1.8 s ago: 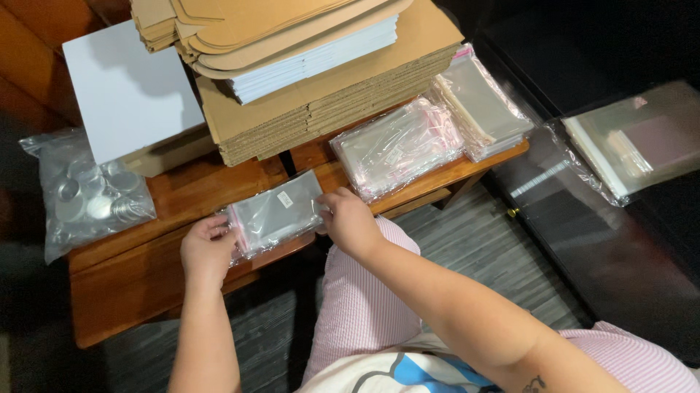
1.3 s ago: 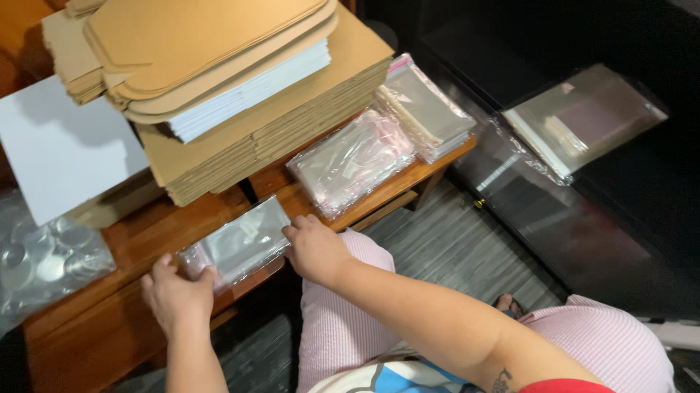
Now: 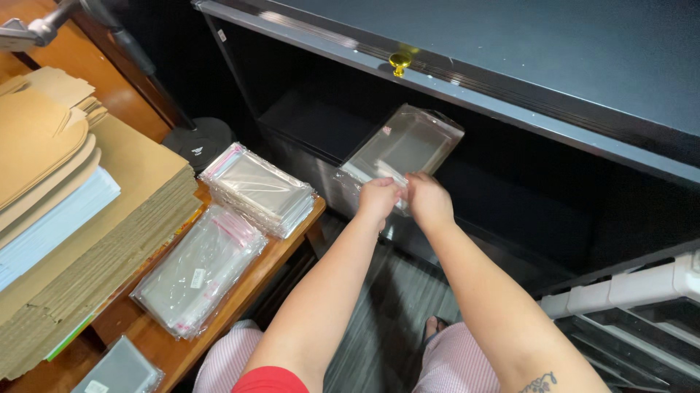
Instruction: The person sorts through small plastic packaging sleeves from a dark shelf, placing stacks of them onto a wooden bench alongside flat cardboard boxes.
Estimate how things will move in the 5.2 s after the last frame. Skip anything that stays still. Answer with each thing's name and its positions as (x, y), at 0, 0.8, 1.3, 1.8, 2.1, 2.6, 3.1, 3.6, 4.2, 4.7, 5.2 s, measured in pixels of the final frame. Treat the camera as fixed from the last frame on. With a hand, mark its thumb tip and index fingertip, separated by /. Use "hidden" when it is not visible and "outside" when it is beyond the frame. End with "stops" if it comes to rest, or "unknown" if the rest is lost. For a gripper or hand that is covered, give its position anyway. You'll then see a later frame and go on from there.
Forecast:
small clear sleeve pack: (402, 166) (400, 179) (400, 185) (324, 166) (260, 165) (249, 170) (254, 172) (250, 175) stops
small clear sleeve pack with pink strip and label: hidden hidden hidden (405, 146) (405, 146) (405, 146) (405, 146) (405, 146) (401, 156) (396, 167) (381, 189)
left hand: (400, 184)/(392, 181) (387, 190)/(381, 189) (382, 197)/(375, 192) (283, 162)/(278, 161) (262, 166)/(244, 171) (248, 191)/(213, 181) (271, 183)/(228, 177) (287, 182)/(245, 163) (383, 203)/(381, 196) (376, 199)/(376, 198) (363, 205)/(356, 201)
right hand: (403, 190)/(405, 179) (431, 171)/(442, 168) (429, 180)/(437, 167) (360, 178)/(366, 162) (291, 187)/(303, 173) (274, 190)/(292, 176) (293, 191)/(308, 168) (397, 177)/(409, 156) (394, 189)/(396, 187) (389, 201)/(394, 203) (427, 177)/(436, 170)

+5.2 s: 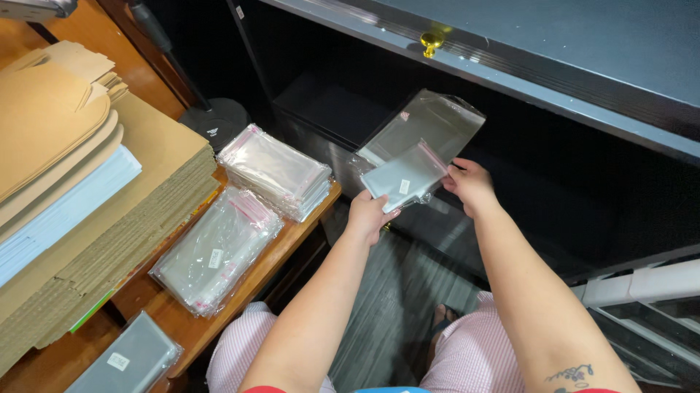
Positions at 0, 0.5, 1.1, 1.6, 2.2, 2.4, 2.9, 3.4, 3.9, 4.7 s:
small clear sleeve pack with pink strip and label: (405, 178) (407, 178) (364, 182) (200, 277) (136, 362) (139, 356) (129, 362) (118, 377) stops
large clear sleeve pack with white strip: (424, 133) (424, 133) (424, 133) (424, 133) (424, 133) (424, 133) (424, 133) (424, 133) (424, 140) (414, 172)
left hand: (385, 194)/(377, 189) (384, 195)/(379, 188) (333, 212)/(333, 202) (156, 336)/(149, 315) outside outside outside (228, 269)/(211, 252) (404, 204)/(401, 198) (397, 189)/(371, 196)
right hand: (451, 167)/(459, 160) (450, 174)/(452, 170) (413, 179)/(415, 173) (258, 262)/(258, 249) (176, 339)/(165, 334) (180, 348)/(166, 336) (181, 354)/(163, 329) (368, 191)/(370, 181) (432, 179)/(435, 182) (457, 173)/(457, 182)

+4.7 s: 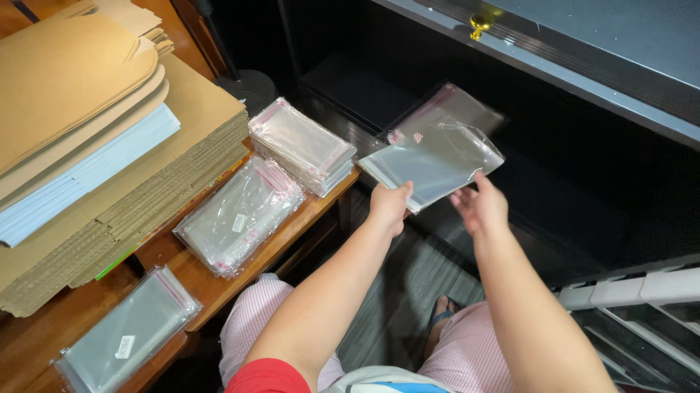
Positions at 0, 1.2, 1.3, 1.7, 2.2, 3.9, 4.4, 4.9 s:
large clear sleeve pack with white strip: (432, 164) (249, 281) (192, 325) outside outside outside stops
left hand: (415, 178)/(387, 184) (191, 348)/(190, 313) outside/(139, 357) outside outside (357, 296)/(353, 275) (359, 301)/(358, 282) (419, 213)/(406, 208)
right hand: (475, 169)/(474, 178) (351, 248)/(339, 238) (305, 278)/(291, 267) (156, 356)/(154, 332) (145, 359)/(143, 319) unknown

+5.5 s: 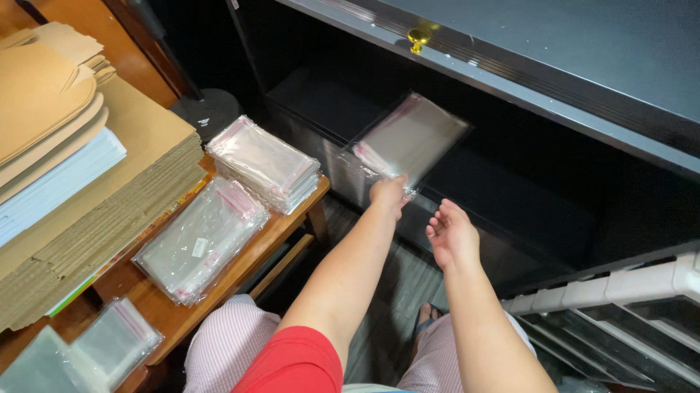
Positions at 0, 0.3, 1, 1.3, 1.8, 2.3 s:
thick large clear sleeve pack with pink edge: (409, 140) (398, 161) (396, 194) (403, 200) (253, 273) outside
left hand: (406, 174)/(392, 180) (391, 197)/(380, 196) (373, 224)/(359, 200) (372, 243)/(360, 207) (191, 373)/(179, 310) outside
right hand: (440, 207)/(444, 202) (443, 203)/(441, 206) (445, 188)/(441, 197) (452, 193)/(451, 192) (334, 249)/(324, 230) outside/(99, 379)

